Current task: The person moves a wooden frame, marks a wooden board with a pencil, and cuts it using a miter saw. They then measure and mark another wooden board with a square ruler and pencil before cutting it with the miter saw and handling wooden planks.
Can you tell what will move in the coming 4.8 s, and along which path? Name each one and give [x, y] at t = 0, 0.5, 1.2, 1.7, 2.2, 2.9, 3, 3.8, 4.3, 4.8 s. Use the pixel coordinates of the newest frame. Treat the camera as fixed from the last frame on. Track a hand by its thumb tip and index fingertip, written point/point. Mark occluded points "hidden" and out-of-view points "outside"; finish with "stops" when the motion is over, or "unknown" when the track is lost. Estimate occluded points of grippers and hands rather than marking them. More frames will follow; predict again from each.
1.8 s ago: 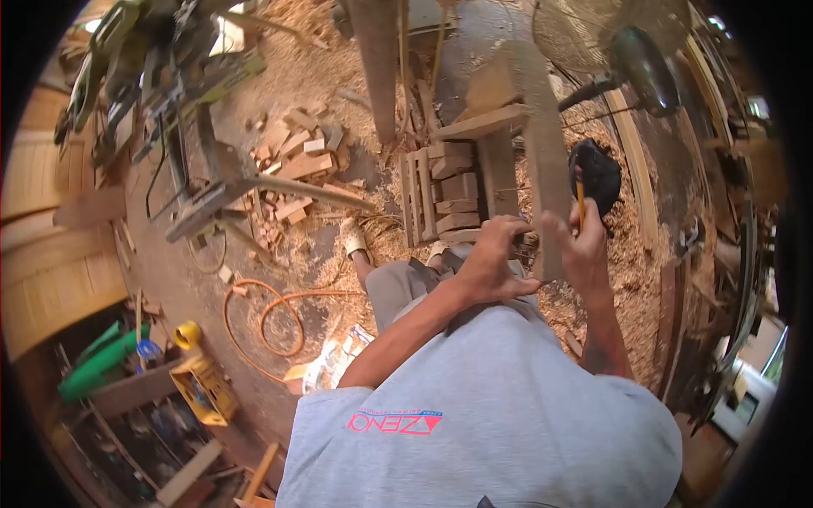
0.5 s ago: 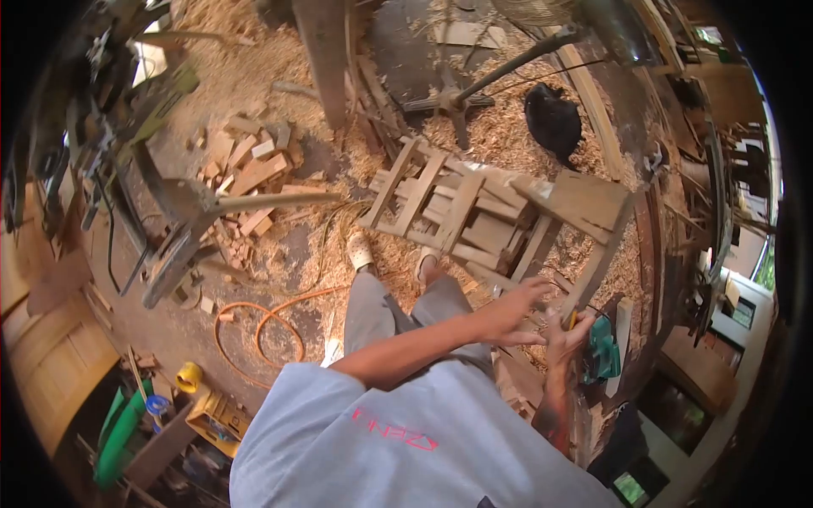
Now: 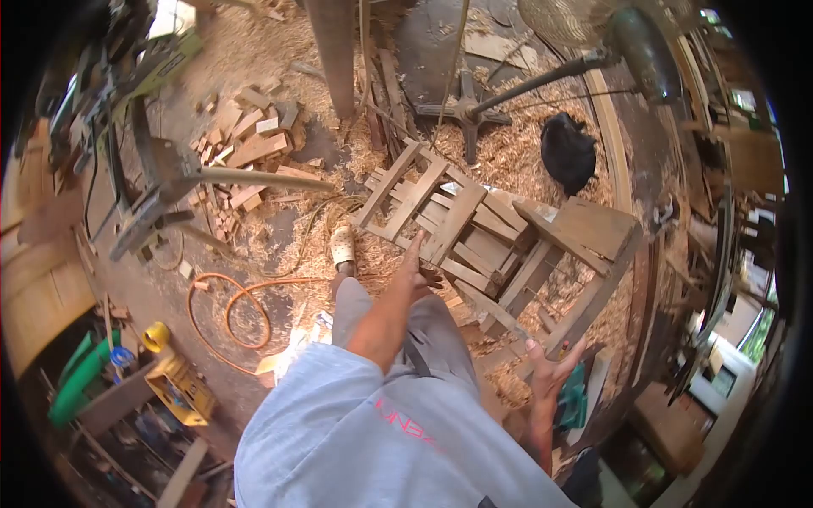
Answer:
slatted folding wooden frame: [495, 248] [503, 241] [501, 242] [492, 244] [467, 218] [454, 237] [432, 250] [217, 394] [165, 378] [57, 301]
yellow pencil: [563, 352] [570, 332] [573, 331] [576, 333] [564, 313] hidden hidden [149, 369] [104, 364] [33, 284]
left hand: [419, 228]/[432, 245] [449, 279]/[473, 281] [425, 256]/[445, 253] [406, 234]/[442, 232] [402, 196]/[417, 202] [388, 255]/[400, 250] [366, 280]/[379, 272] [284, 434]/[282, 410] [226, 407]/[237, 396] [58, 295]/[67, 283]
right hand: [532, 342]/[578, 324] [541, 329]/[585, 311] [547, 323]/[588, 308] [547, 320]/[576, 309] [548, 304]/[571, 290] [601, 226]/[601, 223] [582, 220]/[582, 210] [168, 400]/[161, 362] [111, 374]/[115, 360] [36, 297]/[43, 286]

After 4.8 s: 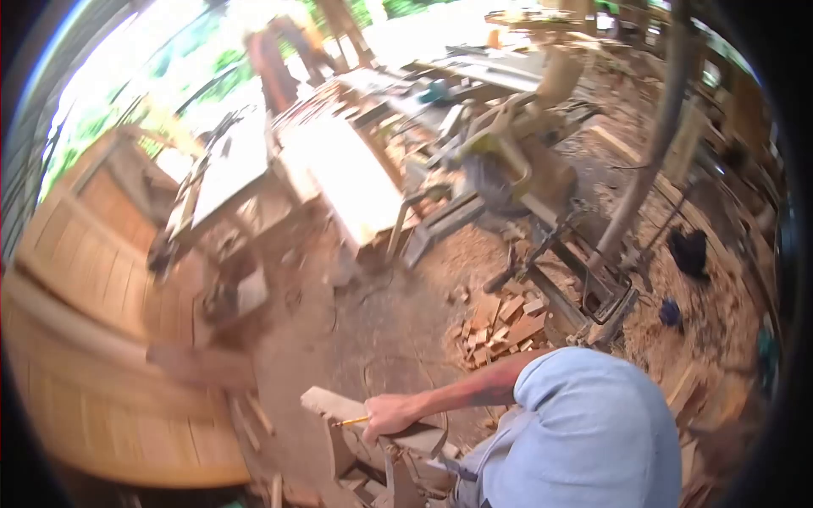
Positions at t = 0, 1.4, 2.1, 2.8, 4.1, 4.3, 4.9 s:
slatted folding wooden frame: [375, 457] [225, 189] [234, 172] [223, 184] [217, 170] stops
yellow pencil: [352, 420] [296, 176] hidden hidden [254, 148] [259, 154] [253, 158]
left hand: [348, 454]/[356, 444] [208, 190]/[214, 195] [222, 175]/[230, 184] [194, 203]/[196, 210] [178, 202]/[178, 208] [181, 201]/[182, 208] [182, 206]/[183, 214]
right hand: [371, 438]/[385, 426] [290, 181]/[291, 182] [285, 141]/[287, 149] [286, 149]/[290, 149] [253, 147]/[256, 148] [258, 153]/[261, 153] [257, 154]/[255, 152]

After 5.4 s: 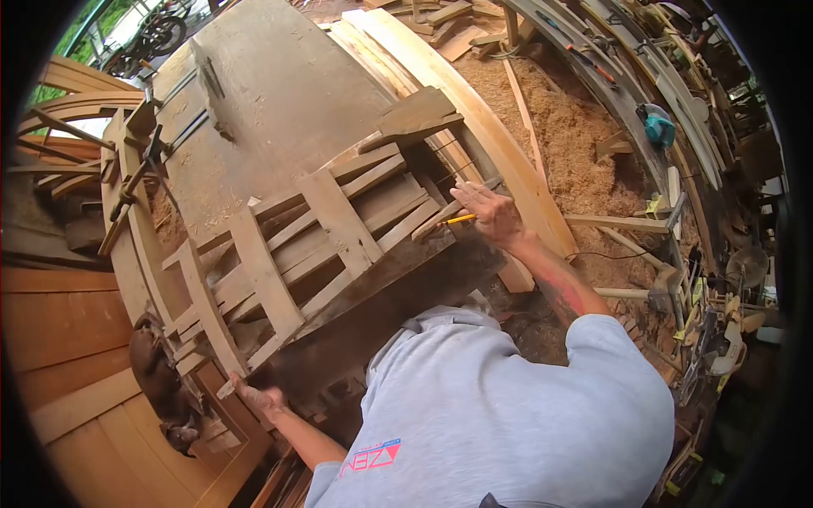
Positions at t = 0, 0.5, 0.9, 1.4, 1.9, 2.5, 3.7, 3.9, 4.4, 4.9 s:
slatted folding wooden frame: [318, 241] [318, 240] [283, 262] [279, 270] [283, 277] [272, 278] [196, 406] [194, 426] [141, 429] [307, 103]
yellow pencil: [459, 220] [412, 194] [417, 200] [419, 198] [419, 190] hidden [161, 385] [156, 399] hidden hidden
left hand: [232, 370]/[232, 360] [214, 369]/[197, 390] [219, 333]/[230, 343] [213, 364]/[220, 366] [221, 341]/[210, 352] [173, 352]/[173, 350] [207, 416]/[202, 428] [173, 421]/[173, 424] [91, 448]/[87, 442] unknown
right hand: [466, 205]/[457, 189] [414, 178]/[426, 182] [405, 188]/[425, 193] [407, 184]/[426, 194] [406, 179]/[424, 187] [414, 183]/[415, 184] [167, 405]/[182, 397] [164, 415]/[182, 405] [49, 385]/[74, 348] unknown

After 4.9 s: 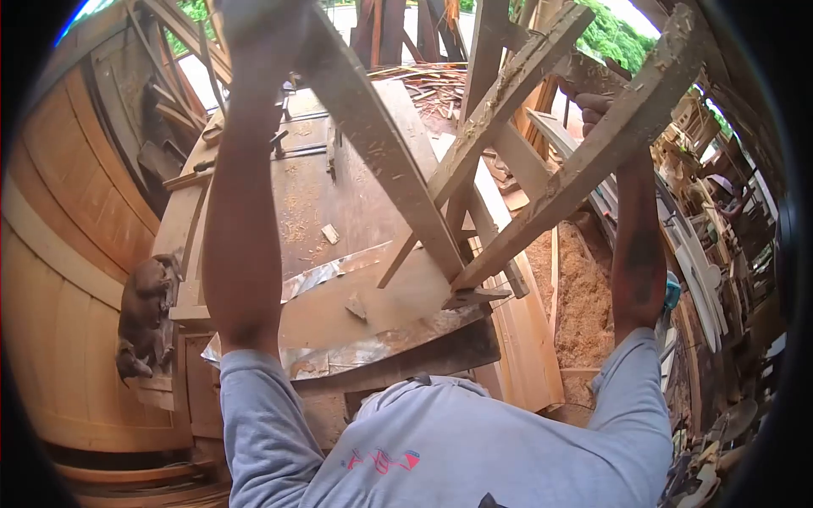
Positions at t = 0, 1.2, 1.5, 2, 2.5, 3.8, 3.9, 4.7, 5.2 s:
slatted folding wooden frame: [470, 159] [443, 221] [445, 222] [457, 206] [453, 216] [418, 247] [425, 236] [408, 213] [411, 220]
left hand: outside [181, 176]/[173, 145] [182, 154]/[174, 120] [384, 318]/[361, 277] [395, 296]/[384, 290] [382, 315]/[372, 286] [380, 328]/[364, 287] [319, 348]/[321, 332] [320, 347]/[322, 333]
right hand: [606, 77]/[570, 83] [637, 119]/[607, 115] [638, 118]/[599, 112] [634, 93]/[571, 106] [769, 244]/[735, 172] [710, 143]/[710, 144] [727, 151]/[716, 143] [627, 53]/[632, 49] [668, 113]/[661, 100]

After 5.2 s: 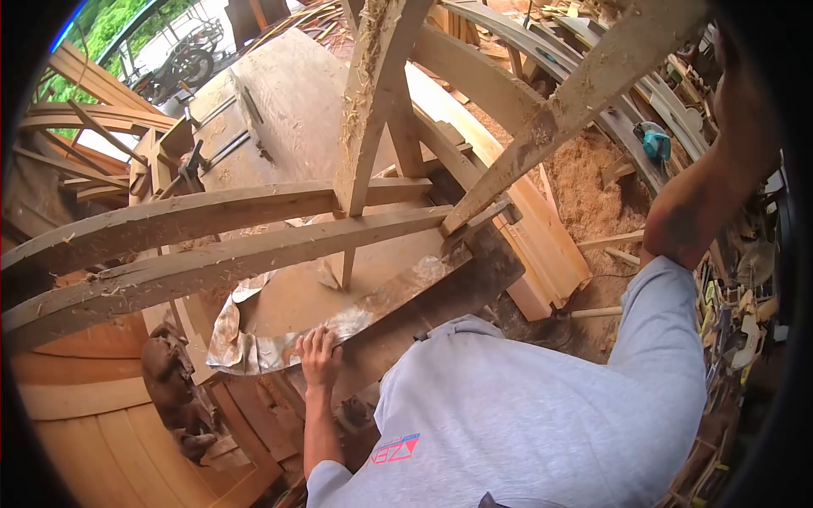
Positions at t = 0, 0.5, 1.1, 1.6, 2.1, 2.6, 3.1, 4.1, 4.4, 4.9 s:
yellow pencil: hidden hidden hidden [563, 284] [562, 275] [519, 243] stops
left hand: [336, 345]/[331, 331] [340, 346]/[331, 330] [351, 285]/[301, 249] [220, 245]/[217, 206] [301, 241]/[293, 218] [343, 287]/[332, 259] [369, 234]/[328, 199] [344, 288]/[321, 260] [352, 284]/[327, 250] [346, 276]/[326, 254]

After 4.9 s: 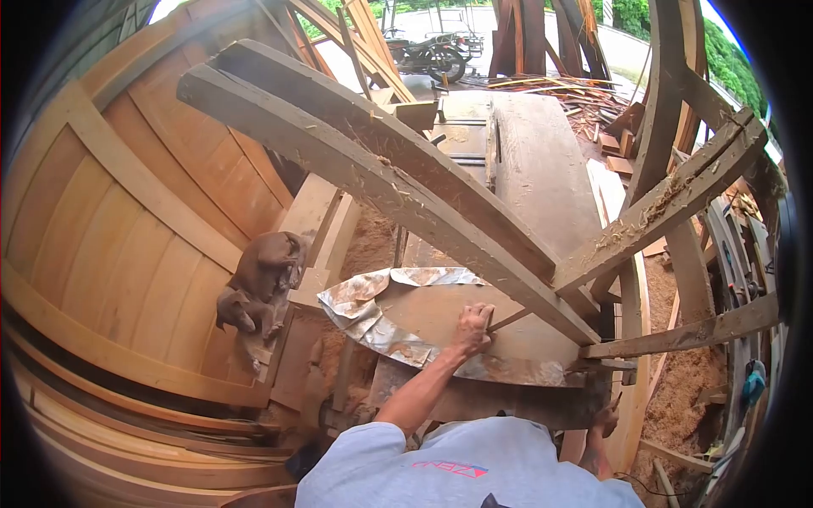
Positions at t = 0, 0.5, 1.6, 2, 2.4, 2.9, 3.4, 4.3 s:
yellow pencil: [616, 403] [613, 406] [613, 404] [610, 400] [579, 478] outside outside hidden
left hand: [490, 330]/[492, 303] [213, 179]/[256, 118] [274, 186]/[283, 180] [525, 427]/[526, 414] [463, 497]/[459, 481] outside outside outside
right hand: [617, 393]/[609, 406] [616, 397]/[607, 409] [616, 395]/[618, 401] [610, 405]/[611, 407] [574, 504]/[566, 504] outside outside unknown

